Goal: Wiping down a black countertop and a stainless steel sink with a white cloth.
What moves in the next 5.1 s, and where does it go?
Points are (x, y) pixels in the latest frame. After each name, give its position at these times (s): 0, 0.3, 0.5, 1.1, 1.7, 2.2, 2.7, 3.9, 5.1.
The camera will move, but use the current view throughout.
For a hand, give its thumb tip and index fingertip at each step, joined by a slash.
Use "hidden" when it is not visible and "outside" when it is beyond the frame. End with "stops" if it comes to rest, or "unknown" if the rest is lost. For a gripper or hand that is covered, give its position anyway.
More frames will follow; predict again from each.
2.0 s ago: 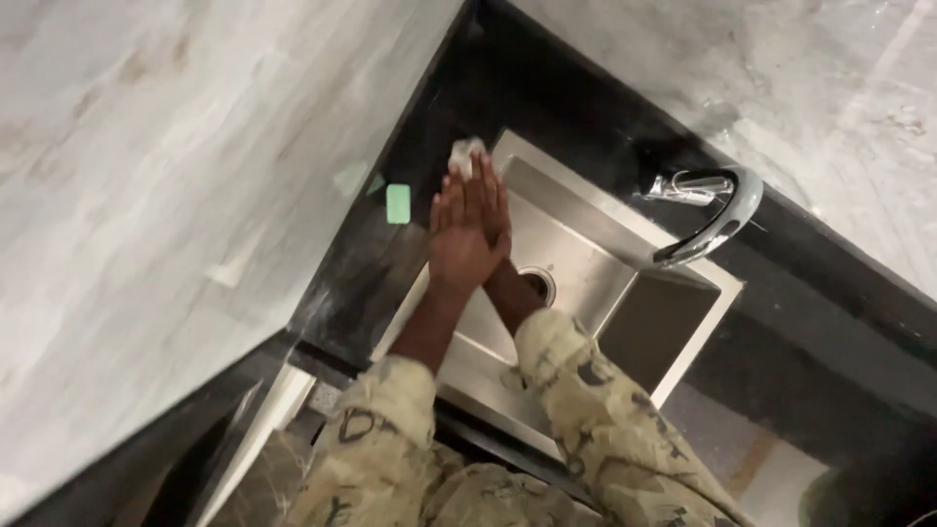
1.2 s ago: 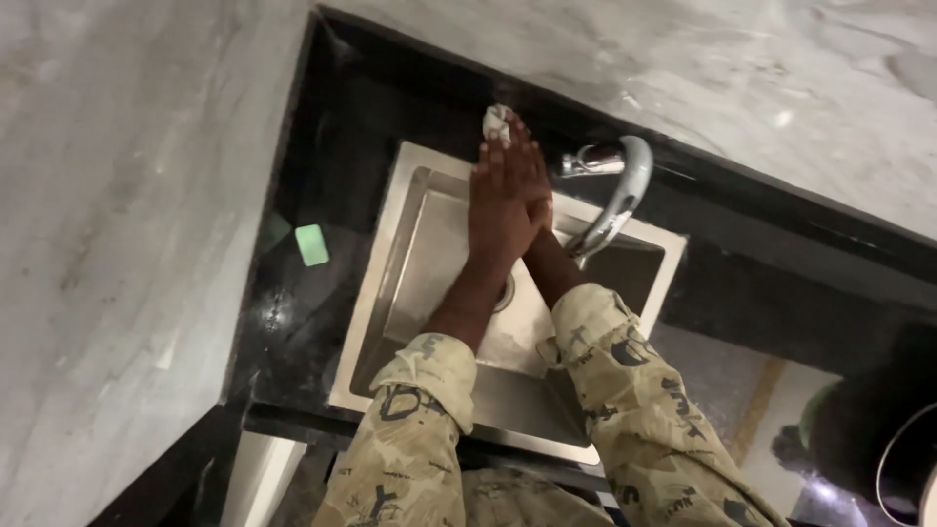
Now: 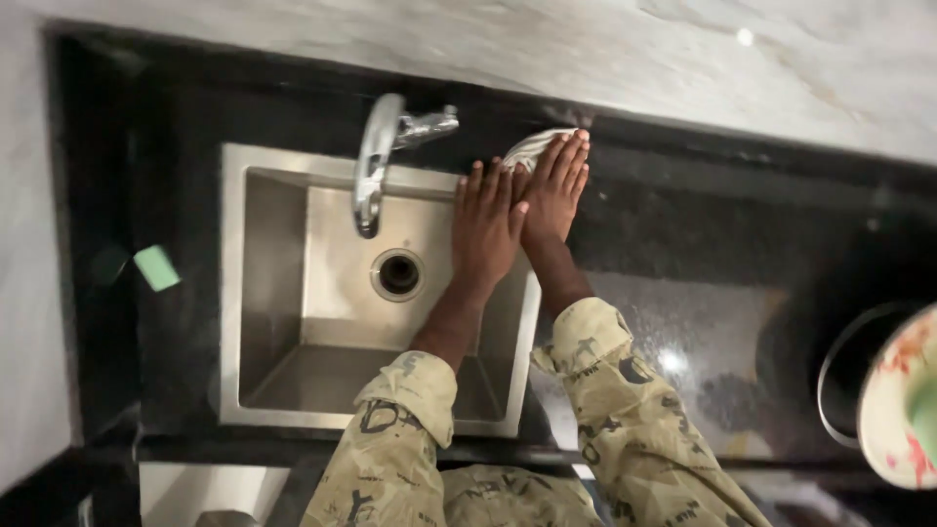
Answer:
white cloth: (536, 154) (516, 149) (499, 156) (475, 146) (427, 160) (469, 176) (426, 165) (475, 162) (402, 138)
left hand: (527, 206)/(510, 167) (539, 206)/(493, 159) (532, 230)/(472, 178) (515, 222)/(460, 180) (431, 199)/(430, 201) (451, 210)/(439, 201) (436, 206)/(410, 193) (473, 214)/(443, 180) (450, 189)/(401, 154)
right hand: (521, 165)/(567, 136) (509, 163)/(541, 132) (486, 179)/(522, 135) (467, 176)/(492, 128) (430, 175)/(437, 120) (471, 182)/(488, 136) (429, 175)/(433, 123) (478, 187)/(491, 148) (414, 168)/(413, 134)

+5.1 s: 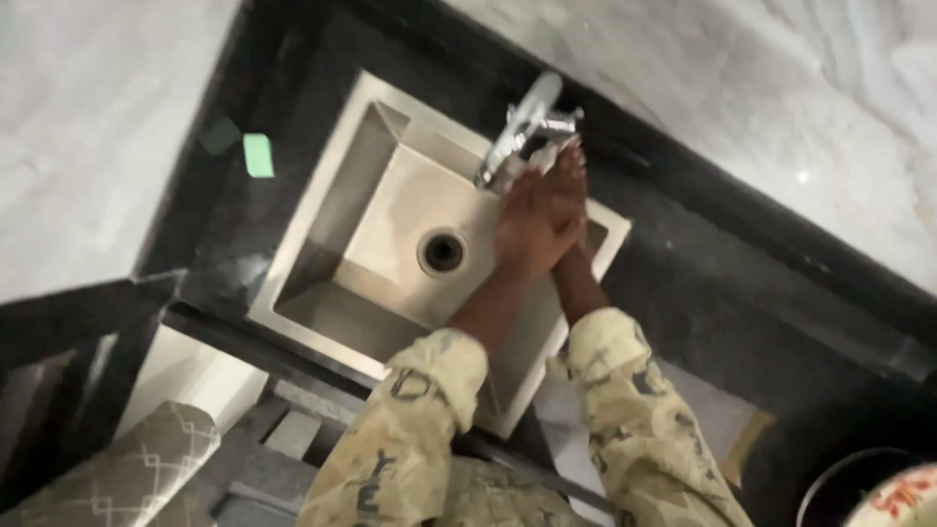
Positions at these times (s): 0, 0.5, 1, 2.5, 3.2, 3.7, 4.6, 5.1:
white cloth: (548, 158) (452, 77) (369, 57) (379, 423) (592, 384) (624, 239) (612, 394) (680, 251)
left hand: (579, 223)/(550, 175) (491, 133)/(432, 80) (428, 111)/(362, 75) (452, 471)/(381, 437) (617, 479)/(578, 404) (648, 316)/(612, 250) (643, 483)/(625, 411) (703, 315)/(674, 244)
right hand: (538, 187)/(551, 155) (443, 111)/(449, 71) (374, 88)/(369, 48) (387, 456)/(371, 424) (577, 404)/(592, 373) (598, 258)/(634, 224) (604, 416)/(632, 383) (662, 268)/(724, 240)

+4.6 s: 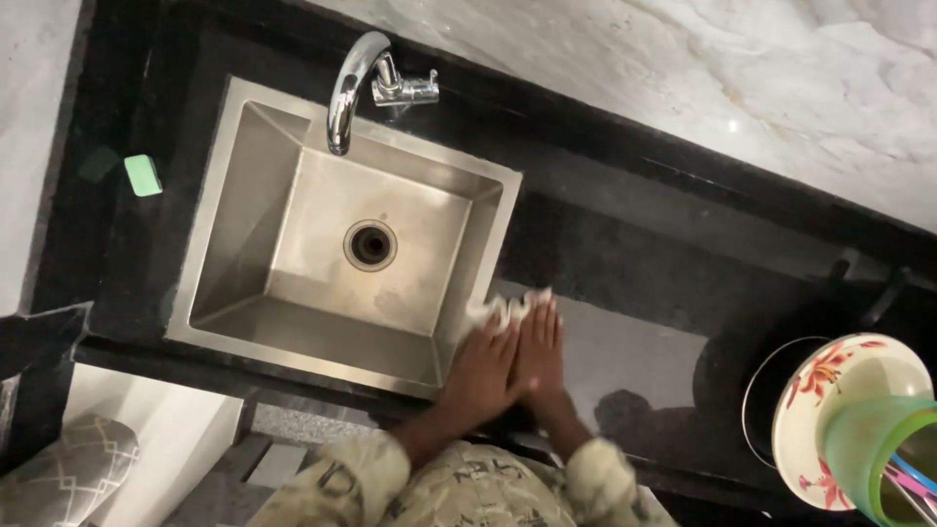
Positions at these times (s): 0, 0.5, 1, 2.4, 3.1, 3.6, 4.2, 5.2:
white cloth: (508, 312) (541, 172) (535, 223) (497, 302) (487, 116) (383, 115) (288, 2) (188, 277)
left hand: (536, 375)/(513, 319) (567, 222)/(530, 163) (555, 281)/(531, 218) (516, 372)/(497, 304) (513, 167)/(483, 109) (437, 161)/(391, 100) (341, 47)/outside (225, 297)/(151, 300)
right hand: (512, 338)/(531, 302) (535, 192)/(579, 156) (529, 255)/(555, 222) (489, 334)/(507, 295) (476, 147)/(491, 110) (407, 146)/(420, 114) (306, 37)/outside (181, 323)/(140, 289)

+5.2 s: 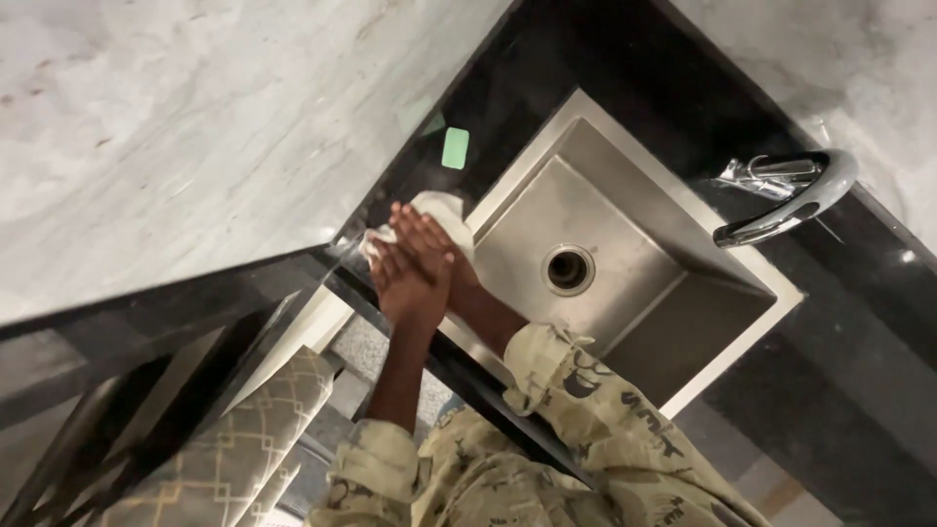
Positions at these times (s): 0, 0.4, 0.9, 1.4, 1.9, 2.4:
white cloth: (426, 230) (461, 347) (661, 461) (817, 368) (907, 305) outside
left hand: (450, 260)/(389, 238) (513, 388)/(457, 345) outside/(650, 450) (813, 427)/(807, 355) (900, 361)/(898, 290) outside
right hand: (403, 267)/(388, 226) (459, 387)/(446, 348) (632, 487)/(647, 451) (765, 383)/(804, 354) (850, 325)/(894, 295) (890, 376)/outside

